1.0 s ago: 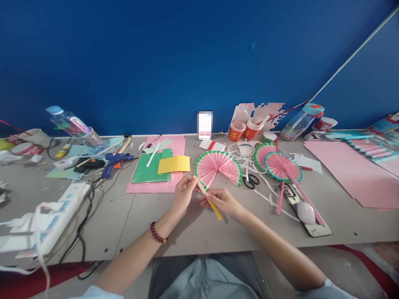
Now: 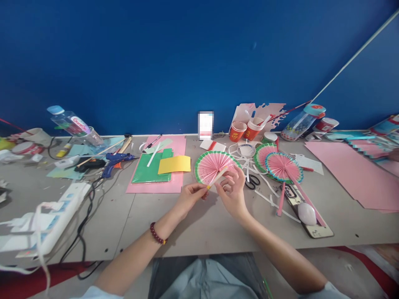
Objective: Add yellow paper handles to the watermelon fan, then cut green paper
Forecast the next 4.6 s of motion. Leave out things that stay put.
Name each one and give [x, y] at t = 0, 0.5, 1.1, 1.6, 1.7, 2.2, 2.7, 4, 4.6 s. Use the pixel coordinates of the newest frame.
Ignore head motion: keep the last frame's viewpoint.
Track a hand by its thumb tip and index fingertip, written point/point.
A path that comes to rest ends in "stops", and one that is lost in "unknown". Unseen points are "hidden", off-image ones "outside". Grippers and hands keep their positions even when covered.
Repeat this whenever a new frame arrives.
right hand: [218, 184]/[229, 169] [215, 187]/[210, 185] [216, 187]/[211, 185] [215, 189]/[210, 187] [215, 189]/[211, 188] [216, 186]/[211, 185] [217, 187]/[213, 189] [222, 180]/[219, 181] [216, 188]/[208, 186]

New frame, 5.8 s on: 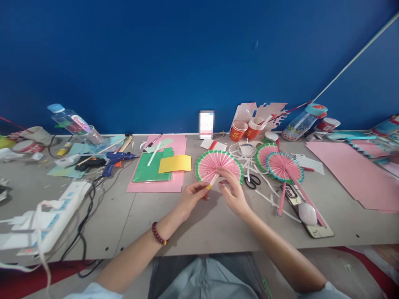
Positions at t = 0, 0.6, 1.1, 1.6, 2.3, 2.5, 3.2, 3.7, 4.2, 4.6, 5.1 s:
narrow folded yellow paper handle: [209, 186] [213, 187] [210, 184] [207, 181] [206, 184] [206, 185] [210, 187] [204, 178] [211, 185] [212, 186] [215, 183]
white tape backing strip: [214, 179] [218, 179] [222, 180] [215, 183] [213, 187] [212, 187] [223, 189] [262, 173] [276, 280] hidden hidden
left hand: [210, 190]/[210, 186] [213, 190]/[214, 195] [196, 179]/[210, 187] [207, 185]/[209, 186] [208, 186]/[209, 192] [208, 187]/[210, 193] [210, 189]/[213, 194] [199, 180]/[202, 185] [205, 183]/[209, 191] stops
right hand: [219, 183]/[215, 173] [218, 183]/[222, 168] [222, 179]/[224, 169] [216, 183]/[217, 182] [213, 188]/[208, 187] [213, 187]/[208, 188] [217, 186]/[214, 188] [270, 164]/[268, 168] [280, 275]/[285, 279] [247, 218]/[242, 208] [239, 185]/[234, 182]

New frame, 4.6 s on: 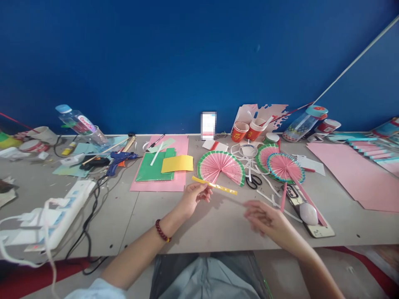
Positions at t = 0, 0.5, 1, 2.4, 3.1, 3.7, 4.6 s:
narrow folded yellow paper handle: [214, 185] [217, 182] [223, 194] [214, 180] stops
left hand: [208, 183]/[212, 189] [209, 184]/[214, 190] [210, 187]/[212, 184] [211, 179]/[213, 180] [210, 179]/[212, 180] stops
right hand: [249, 216]/[244, 208] [241, 185]/[236, 181] [236, 176]/[234, 178] [220, 176]/[219, 178] [219, 176]/[219, 178] stops

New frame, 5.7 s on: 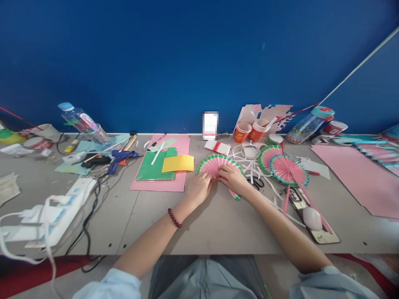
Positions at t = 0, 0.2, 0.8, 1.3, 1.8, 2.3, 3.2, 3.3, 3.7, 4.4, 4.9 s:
left hand: [212, 180]/[213, 181] [212, 181]/[213, 182] [206, 182]/[209, 182] [203, 180]/[207, 182] [209, 180]/[210, 182] [207, 180]/[208, 181] [209, 178]/[210, 182] [208, 178]/[210, 181] [209, 180]/[209, 181] [205, 173]/[206, 170] [204, 180]/[204, 180]
right hand: [217, 177]/[216, 178] [218, 177]/[217, 177] [220, 174]/[221, 176] [222, 174]/[221, 176] [219, 177]/[218, 177] [218, 176]/[218, 179] [214, 180]/[215, 179] [217, 179]/[218, 178] [222, 175]/[222, 176] [225, 170]/[221, 169] [223, 174]/[220, 174]

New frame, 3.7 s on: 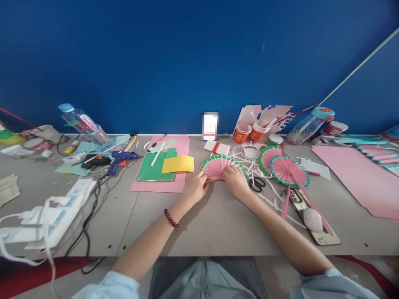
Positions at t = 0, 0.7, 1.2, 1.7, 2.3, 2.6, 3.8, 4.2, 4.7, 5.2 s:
yellow paper rectangle: [178, 164] [178, 164] [178, 164] [178, 164] [178, 164] [178, 163] [216, 179] [218, 165] stops
left hand: [209, 181]/[209, 182] [205, 174]/[205, 171] [204, 181]/[204, 181] [201, 180]/[204, 182] [201, 180]/[204, 177] [189, 172]/[193, 163] [213, 181]/[211, 182] [199, 166]/[196, 160] [201, 166]/[200, 168] [203, 168]/[204, 167]
right hand: [222, 176]/[222, 177] [225, 171]/[221, 170] [223, 175]/[220, 175] [223, 174]/[221, 175] [224, 173]/[220, 174] [231, 169]/[224, 167] [218, 179]/[216, 177] [236, 164]/[237, 166] stops

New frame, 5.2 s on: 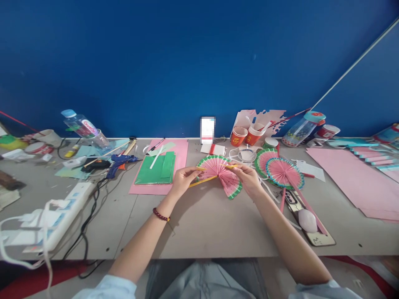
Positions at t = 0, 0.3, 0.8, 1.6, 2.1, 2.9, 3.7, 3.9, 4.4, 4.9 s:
yellow paper rectangle: [216, 168] [215, 167] [217, 172] [206, 193] [208, 191] stops
left hand: [200, 171]/[202, 170] [199, 170]/[199, 170] [192, 167]/[192, 182] [214, 184]/[212, 179] [211, 182]/[213, 176] [213, 184]/[213, 178] [211, 181]/[213, 177] stops
right hand: [233, 168]/[232, 168] [235, 167]/[234, 169] [236, 167]/[236, 168] [218, 178]/[218, 175] [222, 176]/[219, 173] [220, 177]/[218, 173] [221, 177]/[218, 172] [221, 177]/[218, 171] [221, 177]/[217, 171] [222, 175]/[221, 175]

